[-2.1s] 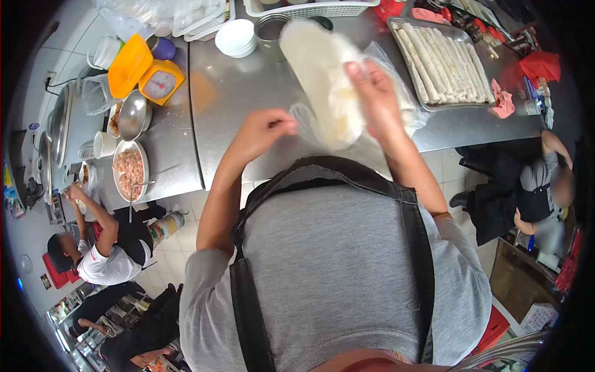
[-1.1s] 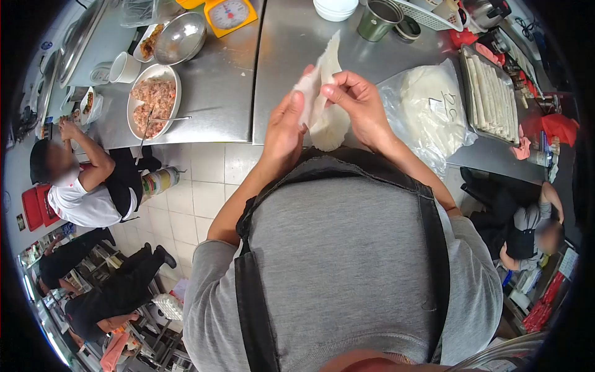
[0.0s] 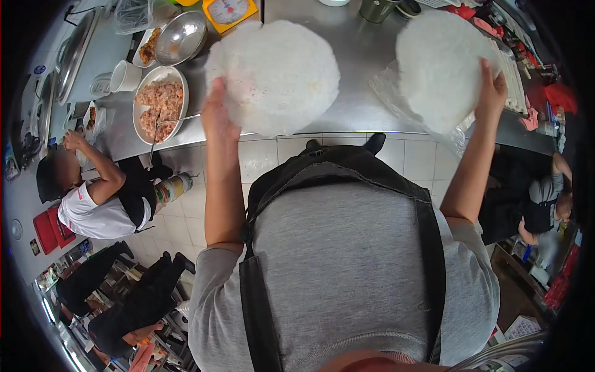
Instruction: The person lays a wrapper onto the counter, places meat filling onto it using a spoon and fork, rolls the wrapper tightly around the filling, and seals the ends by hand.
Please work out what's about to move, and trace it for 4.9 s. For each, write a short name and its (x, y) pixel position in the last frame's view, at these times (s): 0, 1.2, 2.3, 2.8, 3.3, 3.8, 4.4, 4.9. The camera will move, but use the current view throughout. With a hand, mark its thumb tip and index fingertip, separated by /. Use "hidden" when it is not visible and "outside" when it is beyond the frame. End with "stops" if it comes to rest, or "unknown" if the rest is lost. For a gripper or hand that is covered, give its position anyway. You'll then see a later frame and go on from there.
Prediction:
thin round white wrapper: (274, 77) (313, 82) stops
thin round white wrapper: (444, 70) (437, 87) stops
metal spoon: (154, 138) (154, 138) (144, 128) (145, 144) (149, 116) (137, 116) (148, 141) (153, 140)
metal fork: (183, 118) (183, 118) (173, 118) (169, 125) (171, 125) (163, 126) stops
left hand: (220, 79)/(229, 71) (215, 115)/(214, 103) (137, 149)/(138, 132) (138, 165)/(141, 146) (138, 140)/(141, 125) (128, 132)/(134, 119) (137, 156)/(144, 142) (145, 155)/(148, 141)
right hand: (480, 58)/(478, 56) (328, 106)/(322, 76) (186, 127)/(191, 130) (178, 127)/(178, 136) (179, 127)/(178, 136) (172, 128)/(170, 138) stops

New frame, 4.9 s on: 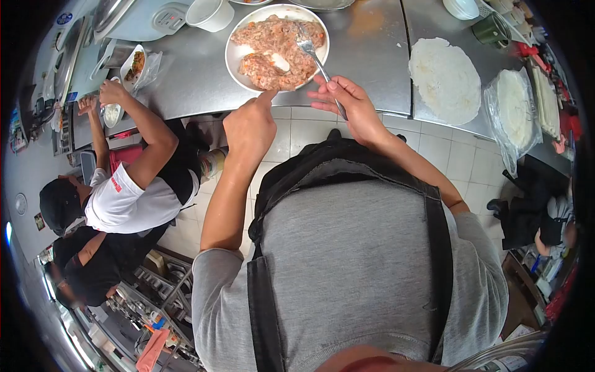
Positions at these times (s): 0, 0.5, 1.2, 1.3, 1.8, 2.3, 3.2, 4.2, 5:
metal spoon: (271, 92) (271, 95) (258, 91) (257, 93) (275, 80) (266, 45) outside outside (264, 78)
metal fork: (324, 73) (325, 73) (329, 77) (331, 75) (338, 73) (366, 64) (468, 108) (477, 104) (336, 63)
portion of pink minced meat filling: hidden hidden hidden hidden (298, 68) (290, 31) outside outside hidden
left hand: (262, 110)/(271, 91) (265, 102)/(271, 89) (246, 99)/(255, 88) (248, 99)/(256, 90) (269, 87)/(277, 76) (249, 56)/(259, 46) outside outside (243, 98)/(248, 87)
right hand: (330, 81)/(318, 88) (332, 81)/(318, 89) (332, 82)/(316, 88) (332, 81)/(316, 86) (338, 77)/(326, 84) (362, 80)/(350, 86) (449, 121)/(440, 118) (450, 117)/(446, 111) (361, 86)/(339, 65)

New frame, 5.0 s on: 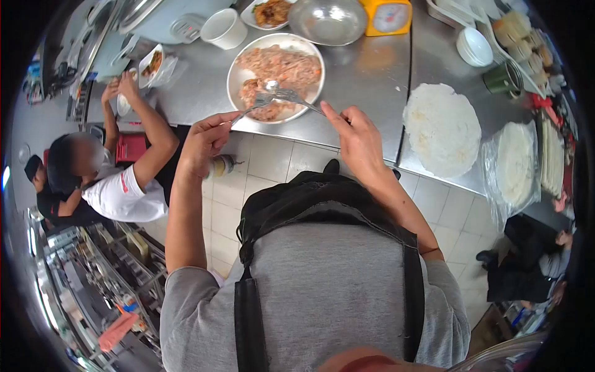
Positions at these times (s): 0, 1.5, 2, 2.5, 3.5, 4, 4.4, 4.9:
metal spoon: (247, 111) (241, 94) (241, 120) (250, 110) (275, 80) outside outside outside
metal fork: (311, 107) (304, 110) (308, 114) (322, 120) (353, 109) (417, 127) (436, 132) (449, 128)
left hand: (229, 125)/(238, 113) (222, 116)/(234, 100) (216, 141)/(231, 124) (232, 133)/(243, 114) (256, 95)/(266, 81) outside outside outside
right hand: (344, 129)/(323, 106) (331, 132)/(320, 117) (337, 138)/(327, 123) (346, 143)/(336, 129) (372, 143)/(367, 126) (423, 158)/(425, 142) (438, 158)/(442, 143) (449, 149)/(453, 138)

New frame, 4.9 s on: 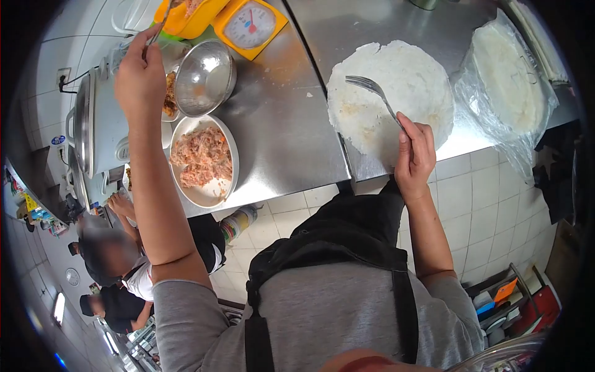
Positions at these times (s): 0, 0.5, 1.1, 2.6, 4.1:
metal spoon: (164, 20) (153, 21) (154, 16) (367, 108) (404, 125)
metal fork: (387, 103) (383, 30) outside (452, 120) (435, 138)
portion of pink minced meat filling: (192, 6) (192, 6) (192, 6) (395, 101) (404, 109)
left hand: (151, 47)/(155, 28) (138, 44)/(145, 28) (149, 33)/(151, 35) (346, 134)/(355, 118) (383, 138)/(400, 125)
right hand: (403, 129)/(399, 113) (419, 73)/(409, 56) outside (481, 138)/(473, 124) (461, 151)/(456, 142)

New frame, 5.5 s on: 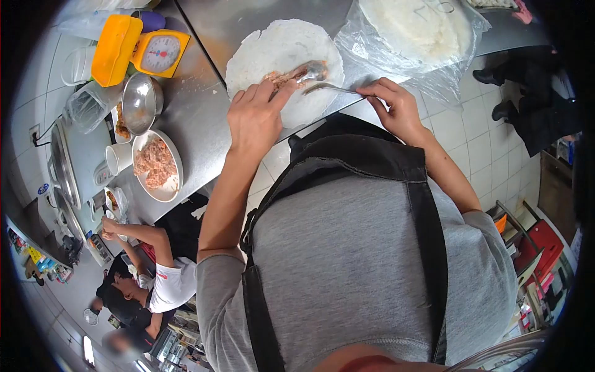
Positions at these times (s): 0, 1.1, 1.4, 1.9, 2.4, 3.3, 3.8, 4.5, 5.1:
metal spoon: (301, 78) (272, 73) (294, 83) (289, 86) (279, 78) (269, 97) (249, 103) (241, 112) (226, 105)
metal fork: (340, 89) (331, 88) (336, 83) (352, 77) (357, 74) (319, 88) (323, 92) (307, 95) (298, 104)
portion of pink minced meat filling: (296, 75) (292, 77) (291, 77) (291, 77) (297, 76) (289, 79) (287, 82) (281, 85) (274, 90)
left hand: (272, 100)/(290, 83) (255, 101)/(263, 83) (275, 110)/(284, 91) (276, 108)/(284, 93) (261, 96)/(272, 79) (250, 124)/(259, 108) (235, 131)/(242, 112) (230, 134)/(237, 120) (218, 134)/(222, 119)
right hand: (370, 98)/(360, 90) (361, 106)/(350, 94) (366, 99)/(355, 88) (382, 89)/(370, 80) (389, 85)/(376, 74) (346, 95)/(333, 88) (355, 100)/(343, 92) (334, 102)/(320, 94) (330, 112)/(316, 103)

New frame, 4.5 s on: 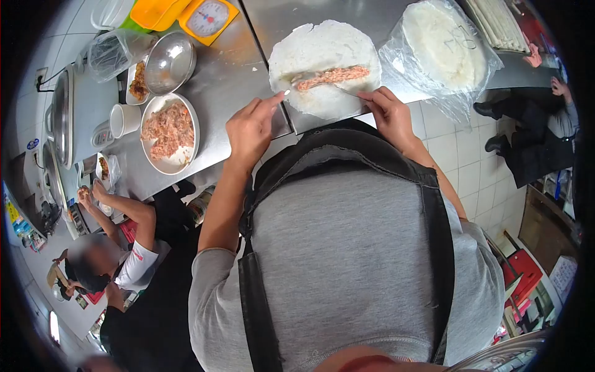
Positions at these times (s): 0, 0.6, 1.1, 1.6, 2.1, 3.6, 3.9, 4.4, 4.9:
metal spoon: (288, 91) (275, 81) (310, 87) (281, 94) (280, 97) (322, 81) (337, 80) (313, 86) (337, 73)
metal fork: (349, 92) (339, 98) (357, 92) (338, 98) (334, 98) (378, 93) (389, 91) (398, 92) (384, 93)
left hand: (272, 110)/(283, 97) (259, 108)/(268, 94) (289, 108)/(304, 95) (261, 118)/(272, 103) (257, 120)/(270, 107) (301, 101)/(317, 86) (315, 94)/(331, 82) (290, 104)/(303, 91) (312, 95)/(332, 78)
right hand: (371, 103)/(361, 94) (366, 112)/(356, 101) (378, 107)/(370, 96) (360, 111)/(351, 101) (357, 111)/(347, 100) (399, 108)/(392, 97) (407, 105)/(402, 95) (416, 111)/(412, 99) (403, 108)/(399, 98)

